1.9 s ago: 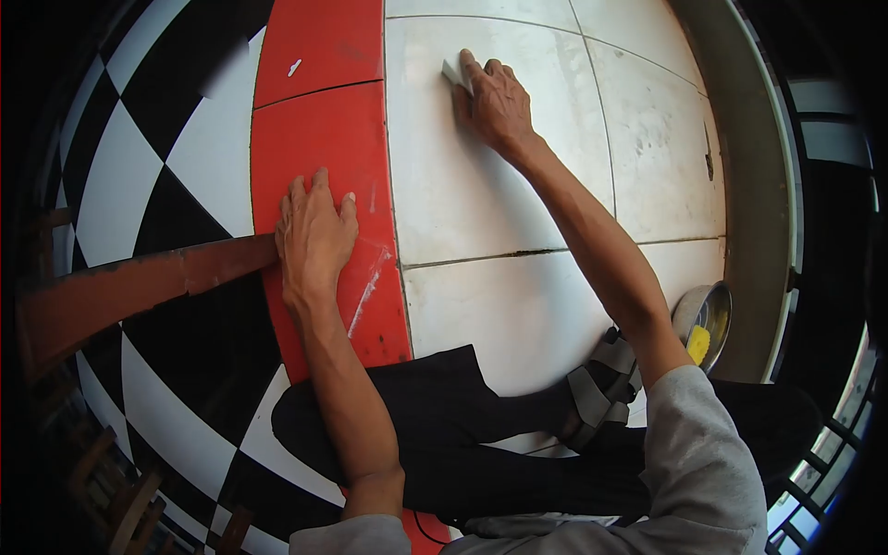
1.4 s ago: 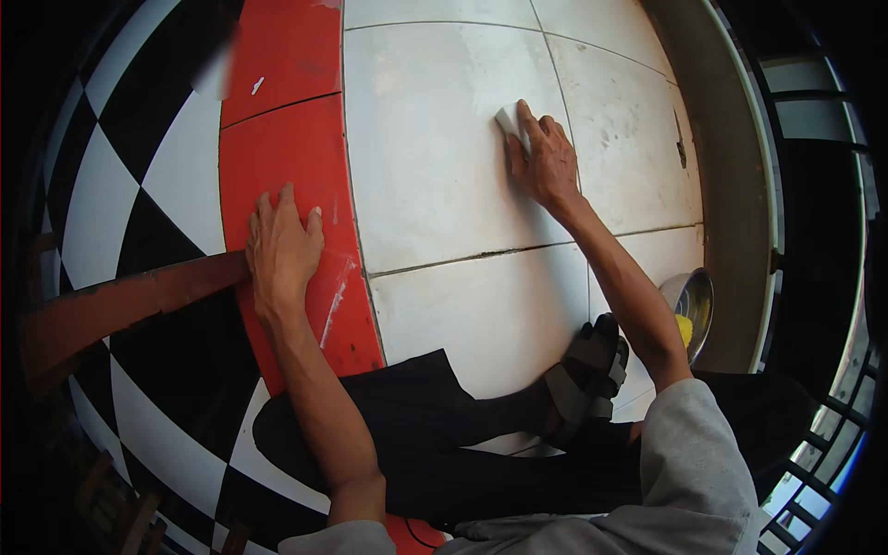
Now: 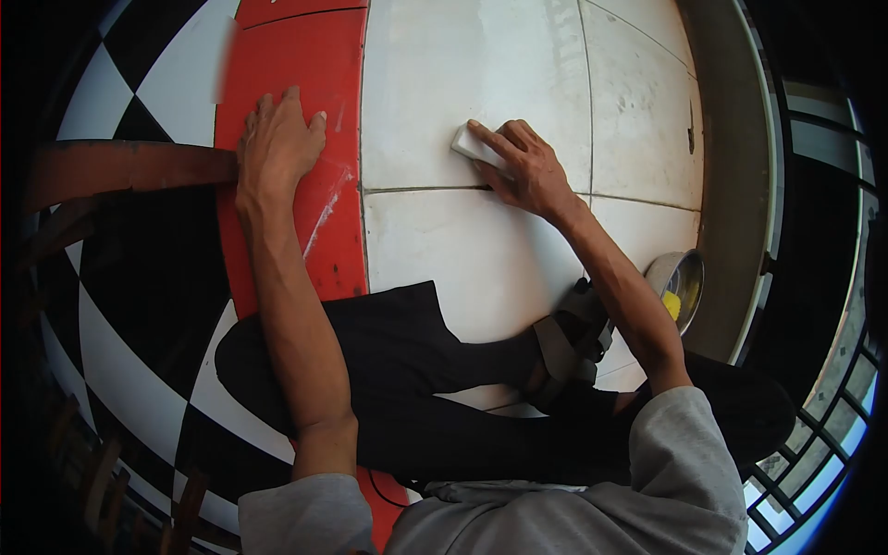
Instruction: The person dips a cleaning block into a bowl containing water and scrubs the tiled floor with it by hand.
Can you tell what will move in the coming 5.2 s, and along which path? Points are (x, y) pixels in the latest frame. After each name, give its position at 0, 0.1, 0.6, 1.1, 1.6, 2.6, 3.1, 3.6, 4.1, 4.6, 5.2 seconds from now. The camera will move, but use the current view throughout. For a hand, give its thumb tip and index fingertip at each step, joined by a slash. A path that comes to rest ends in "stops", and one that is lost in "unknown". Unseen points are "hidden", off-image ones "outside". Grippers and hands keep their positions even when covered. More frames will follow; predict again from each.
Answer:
white cleaning block: (481, 150) (427, 166) (485, 173) (510, 159) (409, 156) (389, 137) (440, 125) (436, 95) (402, 92) (443, 39) outside
right hand: (485, 165)/(471, 122) (431, 179)/(403, 143) (493, 187)/(465, 152) (515, 171)/(491, 136) (419, 163)/(388, 136) (402, 147)/(368, 116) (446, 139)/(429, 97) (441, 113)/(433, 70) (412, 106)/(397, 67) (449, 54)/(449, 17) outside

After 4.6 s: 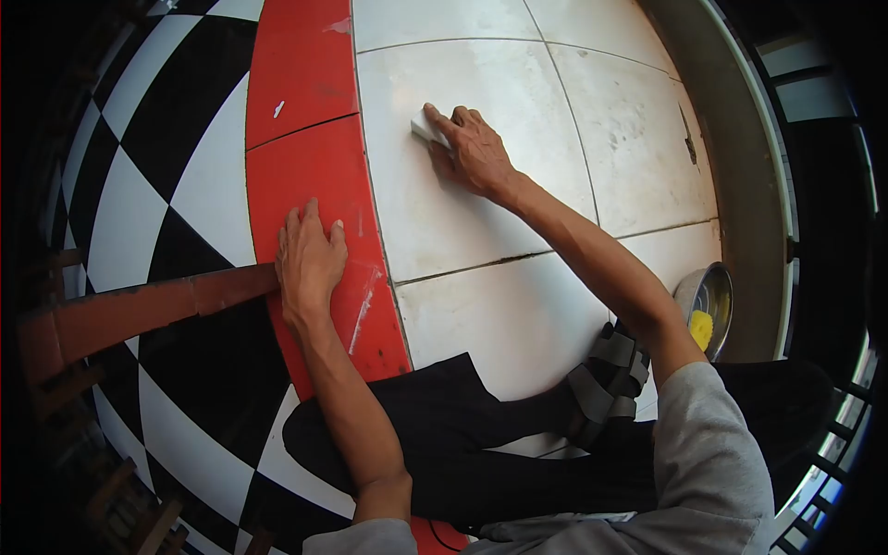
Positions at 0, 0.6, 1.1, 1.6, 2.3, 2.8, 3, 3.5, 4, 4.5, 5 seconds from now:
white cleaning block: (431, 132) (408, 82) (434, 48) (386, 51) (548, 46) (488, 41) (406, 45) (532, 69) (485, 72) (450, 66) (394, 74)
right hand: (440, 145)/(431, 109) (414, 88)/(415, 57) (433, 54)/(444, 39) (390, 57)/(401, 32) (543, 48)/(554, 39) (485, 47)/(500, 34) (408, 55)/(420, 33) (532, 72)/(537, 48) (491, 77)/(491, 49) (457, 71)/(451, 44) (409, 85)/(395, 54)

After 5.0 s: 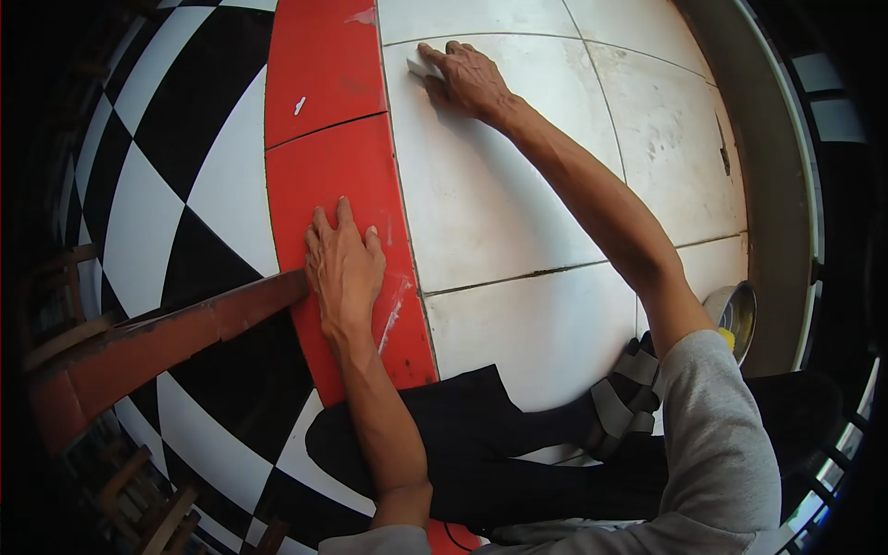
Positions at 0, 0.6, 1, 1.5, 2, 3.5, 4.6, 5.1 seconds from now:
white cleaning block: (425, 71) (389, 54) (552, 43) (573, 67) (583, 95) (572, 235) (524, 132) (509, 117)
right hand: (441, 83)/(425, 48) (402, 58)/(404, 39) (550, 45)/(557, 20) (574, 68)/(575, 40) (581, 96)/(585, 66) (576, 242)/(557, 212) (526, 139)/(519, 103) (512, 124)/(504, 86)

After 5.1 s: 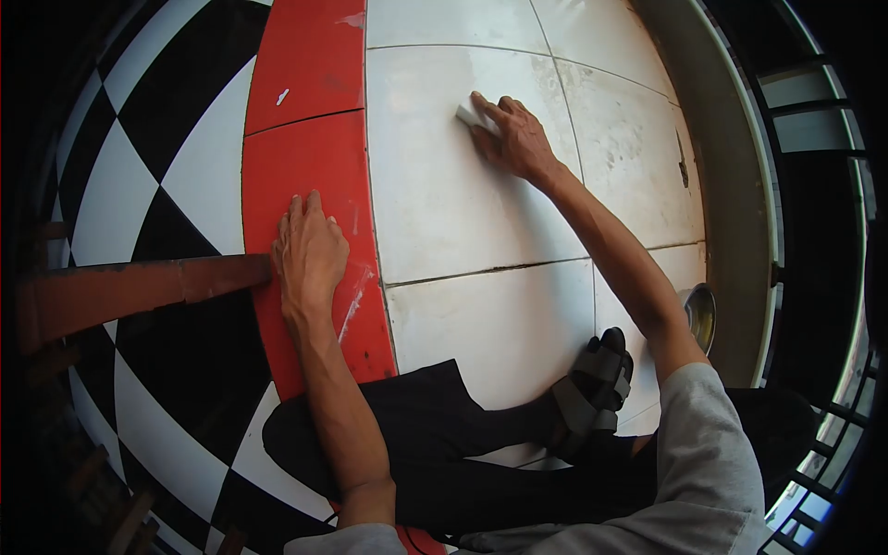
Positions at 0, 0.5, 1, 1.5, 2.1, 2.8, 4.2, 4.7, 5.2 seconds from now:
white cleaning block: (477, 121) (418, 107) (410, 141) (525, 68) (546, 55) (397, 193) (480, 159) (524, 180) (558, 139)
right hand: (479, 127)/(475, 92) (423, 117)/(422, 83) (413, 150)/(417, 110) (521, 70)/(532, 47) (532, 56)/(548, 40) (406, 206)/(389, 165) (485, 170)/(478, 132) (525, 191)/(525, 154) (552, 142)/(566, 117)

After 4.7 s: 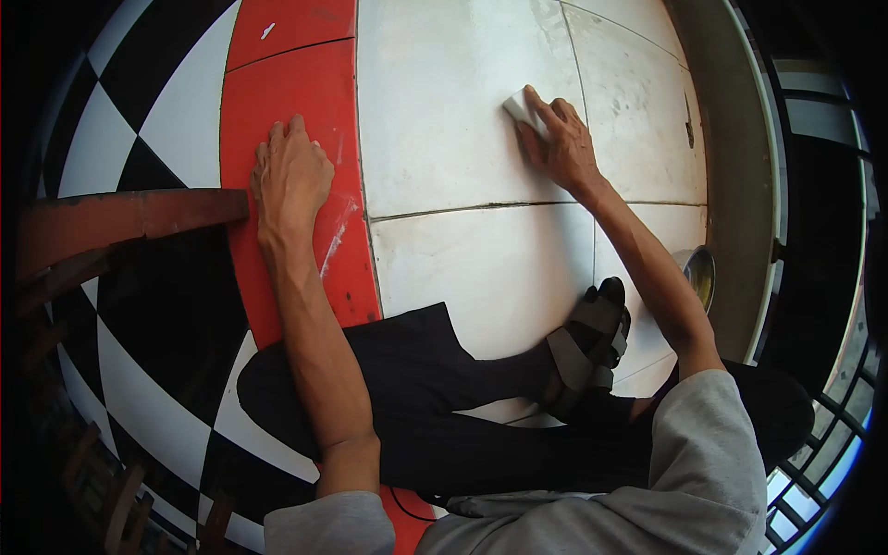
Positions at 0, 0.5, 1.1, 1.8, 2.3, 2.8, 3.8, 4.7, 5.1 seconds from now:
white cleaning block: (526, 114) (563, 78) (440, 190) (406, 205) (465, 174) (464, 102) outside outside outside
right hand: (527, 126)/(528, 87) (556, 80)/(572, 57) (449, 201)/(418, 171) (418, 210)/(380, 190) (474, 173)/(461, 133) (466, 113)/(458, 74) outside outside outside

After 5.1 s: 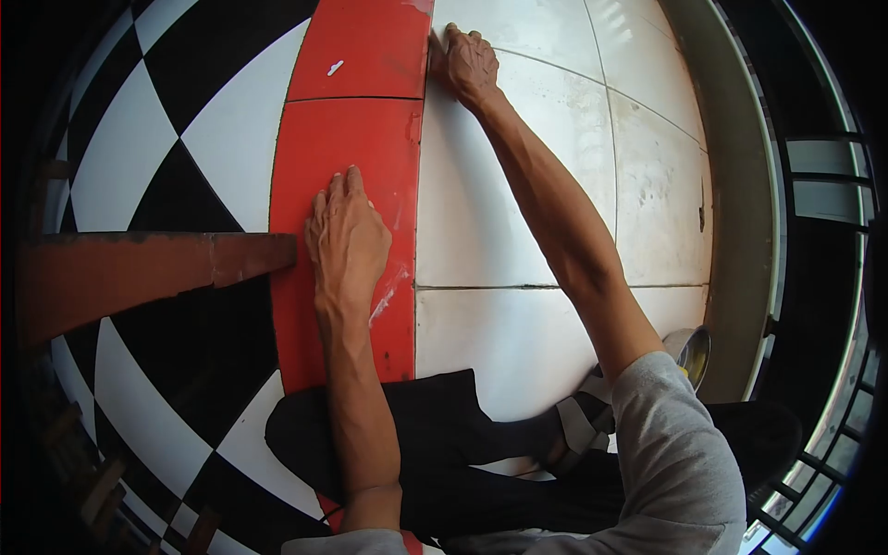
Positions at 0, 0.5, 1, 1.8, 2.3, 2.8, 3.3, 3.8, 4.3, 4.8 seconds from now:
white cleaning block: (443, 42) (549, 97) (604, 88) (494, 224) (452, 256) (448, 263) (502, 252) (727, 245) (723, 367) (694, 353)
left hand: (363, 202)/(347, 168) (364, 203)/(345, 169) (365, 203)/(349, 169) (367, 204)/(350, 171) (365, 201)/(350, 169) (362, 202)/(351, 179) (369, 205)/(350, 175) (361, 190)/(345, 166) (357, 237)/(363, 196) (378, 296)/(392, 263)
right hand: (442, 42)/(451, 32) (548, 97)/(558, 71) (593, 84)/(609, 70) (495, 237)/(492, 195) (456, 265)/(449, 225) (453, 276)/(442, 238) (501, 264)/(505, 223) (719, 231)/(716, 184) (735, 354)/(718, 351) (688, 358)/(705, 338)

